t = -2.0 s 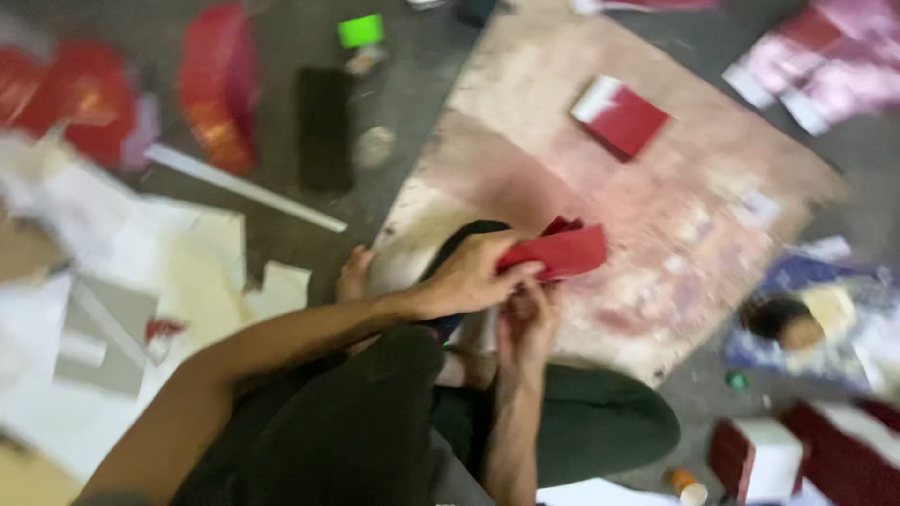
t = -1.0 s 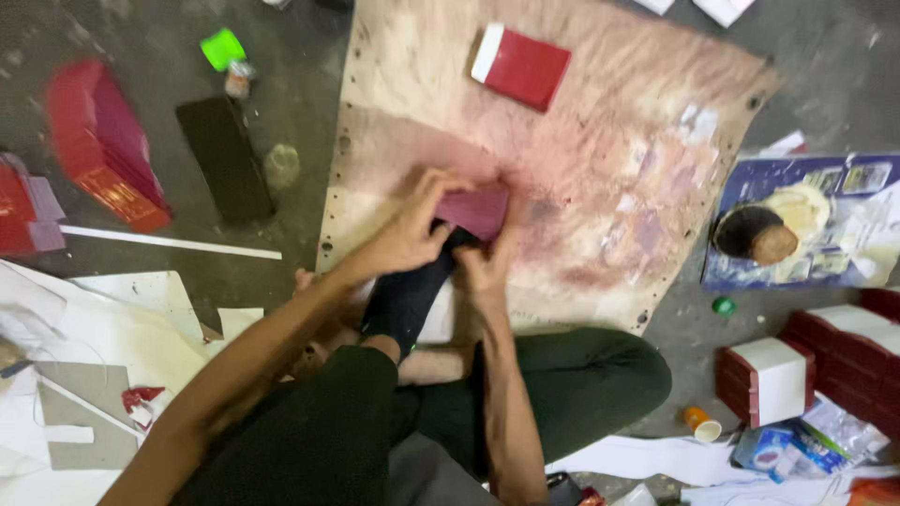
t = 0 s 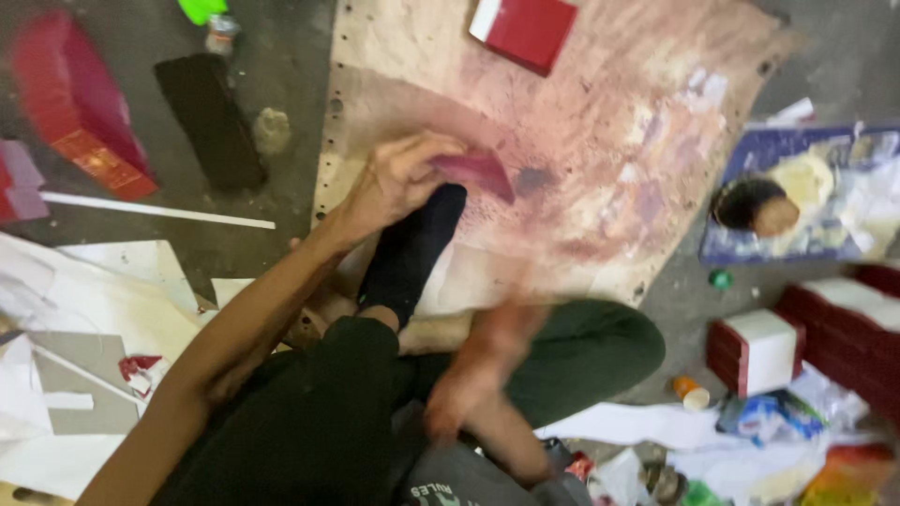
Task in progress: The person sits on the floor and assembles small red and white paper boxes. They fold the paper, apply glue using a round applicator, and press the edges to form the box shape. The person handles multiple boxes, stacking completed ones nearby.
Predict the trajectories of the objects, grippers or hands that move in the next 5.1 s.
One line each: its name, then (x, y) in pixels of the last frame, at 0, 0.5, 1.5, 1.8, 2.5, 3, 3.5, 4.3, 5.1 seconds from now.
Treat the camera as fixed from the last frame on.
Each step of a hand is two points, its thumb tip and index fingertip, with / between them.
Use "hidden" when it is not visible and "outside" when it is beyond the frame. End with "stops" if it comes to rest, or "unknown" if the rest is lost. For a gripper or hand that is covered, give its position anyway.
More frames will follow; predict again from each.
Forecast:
stack of red paper box blanks with white tabs: (471, 171) (467, 175) (463, 174) (453, 178) (437, 191) (426, 191) (415, 173) (405, 180) (393, 163)
left hand: (450, 172)/(461, 150) (469, 205)/(475, 155) (456, 155)/(455, 146) (460, 163)/(449, 153) (430, 169)/(431, 145) (418, 176)/(417, 152) (410, 150)/(401, 152) (378, 152)/(388, 134) (380, 169)/(375, 137)
right hand: (395, 352)/(495, 261) (469, 206)/(522, 158) (464, 200)/(485, 173) (455, 202)/(471, 175) (423, 212)/(489, 173) (421, 211)/(482, 180) (417, 207)/(435, 181) (393, 198)/(470, 165) (395, 178)/(431, 141)

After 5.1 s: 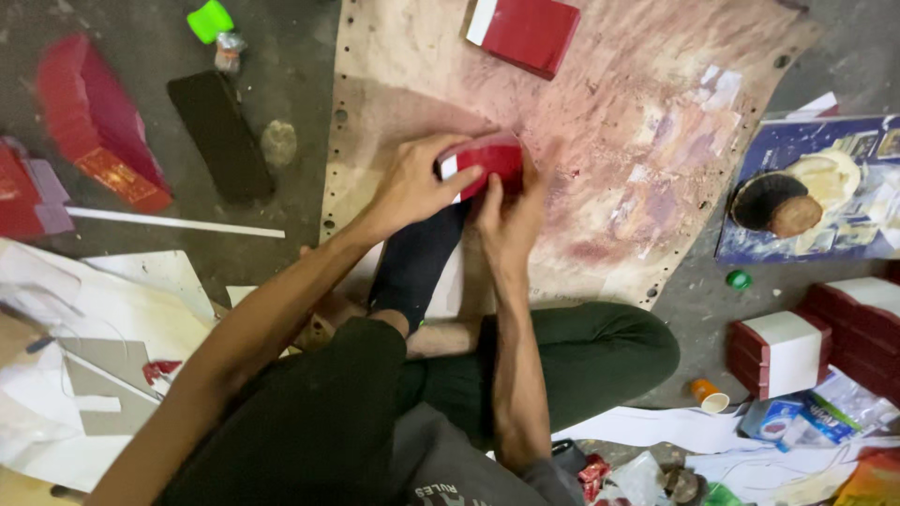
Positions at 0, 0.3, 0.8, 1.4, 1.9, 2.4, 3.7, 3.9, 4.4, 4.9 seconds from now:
stack of red paper box blanks with white tabs: (482, 166) (470, 147) (511, 21) outside outside stops
stack of red gold-printed paper box blanks: (98, 124) (98, 124) (98, 124) (98, 124) (98, 124) (121, 81) (473, 143) (447, 154) (471, 145) (481, 177)
left hand: (478, 172)/(471, 139) (459, 156)/(453, 126) (488, 31)/outside outside (262, 107)/(215, 71) (76, 77)/(21, 43) (442, 170)/(471, 114) (427, 176)/(444, 112) (449, 154)/(458, 119) (467, 148)/(480, 145)
right hand: (489, 180)/(527, 141) (438, 207)/(497, 173) (528, 49)/outside outside (557, 78)/(633, 59) (452, 90)/(481, 52) (392, 207)/(466, 132) (410, 185)/(496, 117) (486, 155)/(559, 129) (490, 150)/(514, 122)

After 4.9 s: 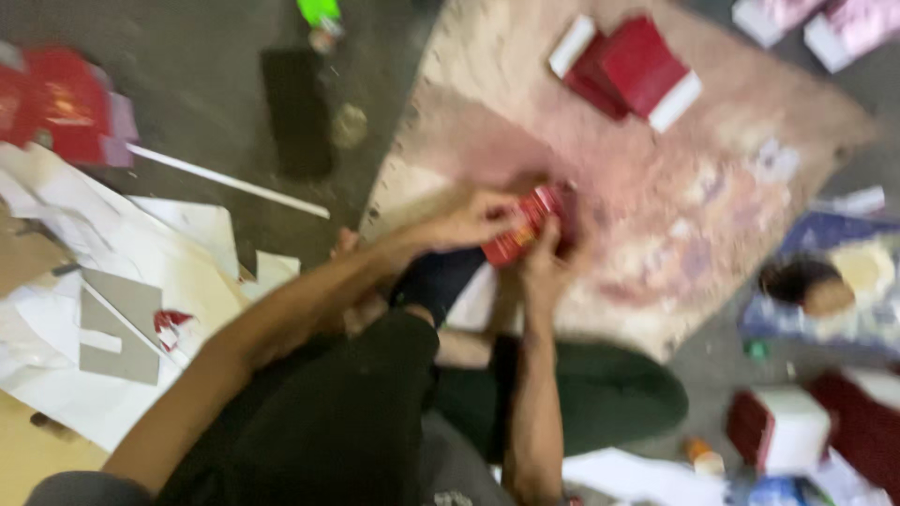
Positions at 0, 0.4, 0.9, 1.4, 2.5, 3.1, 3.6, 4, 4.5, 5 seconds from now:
stack of red gold-printed paper box blanks: (523, 225) (489, 226) (484, 232) (495, 237) (505, 209) (514, 215) (520, 221) (528, 211) (518, 215) (514, 216)
left hand: (536, 214)/(546, 211) (511, 221)/(518, 211) (509, 242)/(518, 230) (496, 259)/(510, 241) (510, 252)/(520, 188) (516, 217)/(520, 190) (519, 210)/(524, 186) (495, 221)/(523, 202) (514, 241)/(534, 192) (519, 224)/(527, 182)
right hand: (553, 217)/(581, 198) (526, 232)/(518, 200) (535, 242)/(531, 218) (548, 246)/(580, 216) (564, 261)/(606, 214) (517, 230)/(599, 211) (523, 234)/(602, 220) (547, 239)/(626, 233) (537, 241)/(584, 207) (527, 258)/(610, 262)

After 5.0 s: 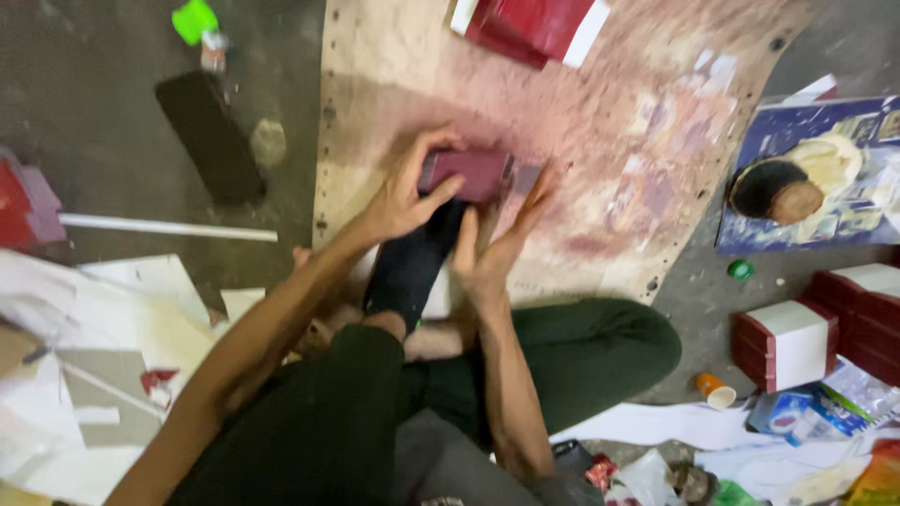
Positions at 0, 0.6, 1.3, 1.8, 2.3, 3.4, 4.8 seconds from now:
left hand: (461, 177)/(456, 131) (455, 163)/(461, 145) (462, 175)/(463, 151) (464, 168)/(460, 148) (459, 159)/(457, 147) (470, 182)/(462, 147) (469, 165)/(457, 142)
right hand: (478, 211)/(558, 191) (478, 210)/(494, 160) (475, 206)/(547, 165) (475, 212)/(495, 180) (465, 214)/(472, 178) (472, 222)/(499, 186) (474, 218)/(480, 191)

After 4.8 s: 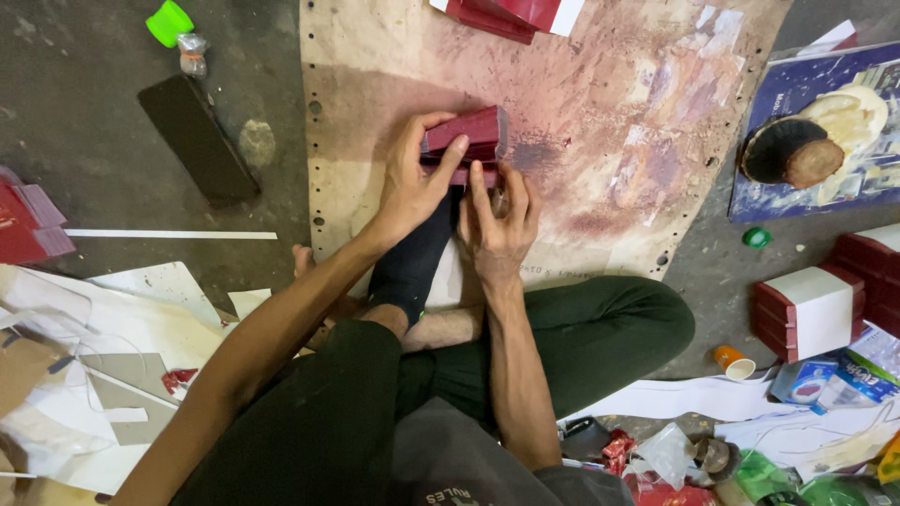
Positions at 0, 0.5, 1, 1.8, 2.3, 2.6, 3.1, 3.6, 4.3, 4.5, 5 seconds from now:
stack of red gold-printed paper box blanks: (464, 143) (463, 143) (467, 167) (487, 171) (474, 176) (480, 171) (465, 183) (492, 121) (496, 122) (502, 121) (567, 167)
left hand: (462, 139)/(448, 116) (460, 133)/(448, 119) (458, 152)/(456, 134) (472, 174)/(480, 143) (476, 163)/(489, 138) (479, 163)/(491, 138) (479, 162)/(487, 141) (434, 152)/(463, 108) (442, 151)/(465, 112) (471, 144)/(492, 104) (576, 167)/(580, 149)
right hand: (472, 196)/(475, 167) (463, 200)/(461, 164) (464, 197)/(545, 156) (495, 164)/(500, 149) (483, 167)/(503, 142) (477, 171)/(495, 141) (510, 160)/(513, 129) (536, 133)/(596, 81) (525, 147)/(569, 93) (505, 179)/(535, 143) (531, 182)/(606, 151)

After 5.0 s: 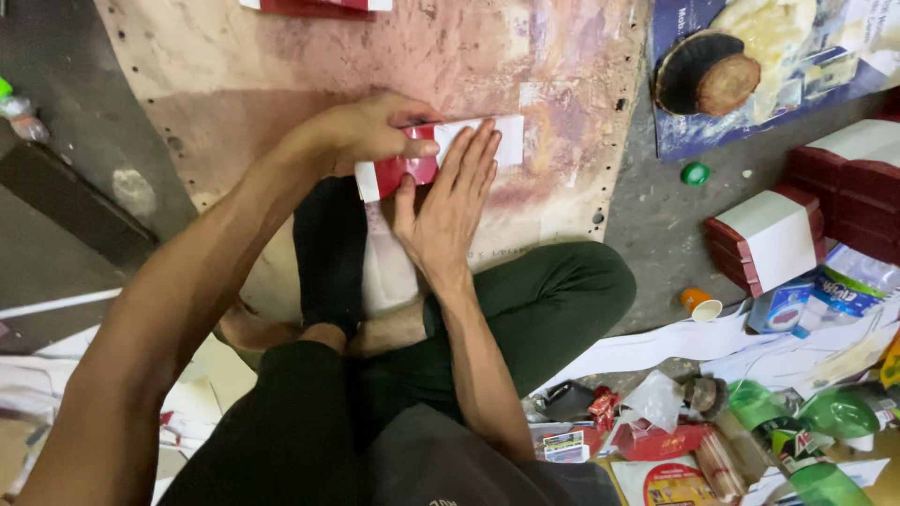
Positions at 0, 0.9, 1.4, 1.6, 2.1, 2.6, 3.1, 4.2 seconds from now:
stack of red gold-printed paper box blanks: (439, 155) (431, 144) (426, 132) (421, 132) (416, 142) (424, 152) (425, 143) (426, 144)
left hand: (445, 154)/(455, 128) (402, 178)/(429, 143) (397, 167)/(419, 134) (397, 165)/(419, 131) (380, 161)/(392, 108) (387, 175)/(387, 144) (390, 163)/(386, 148) (375, 168)/(379, 135)
right hand: (406, 179)/(470, 130) (407, 172)/(474, 115) (432, 141)/(516, 95) (440, 137)/(516, 99) (419, 164)/(422, 156) (417, 174)/(422, 168) stops

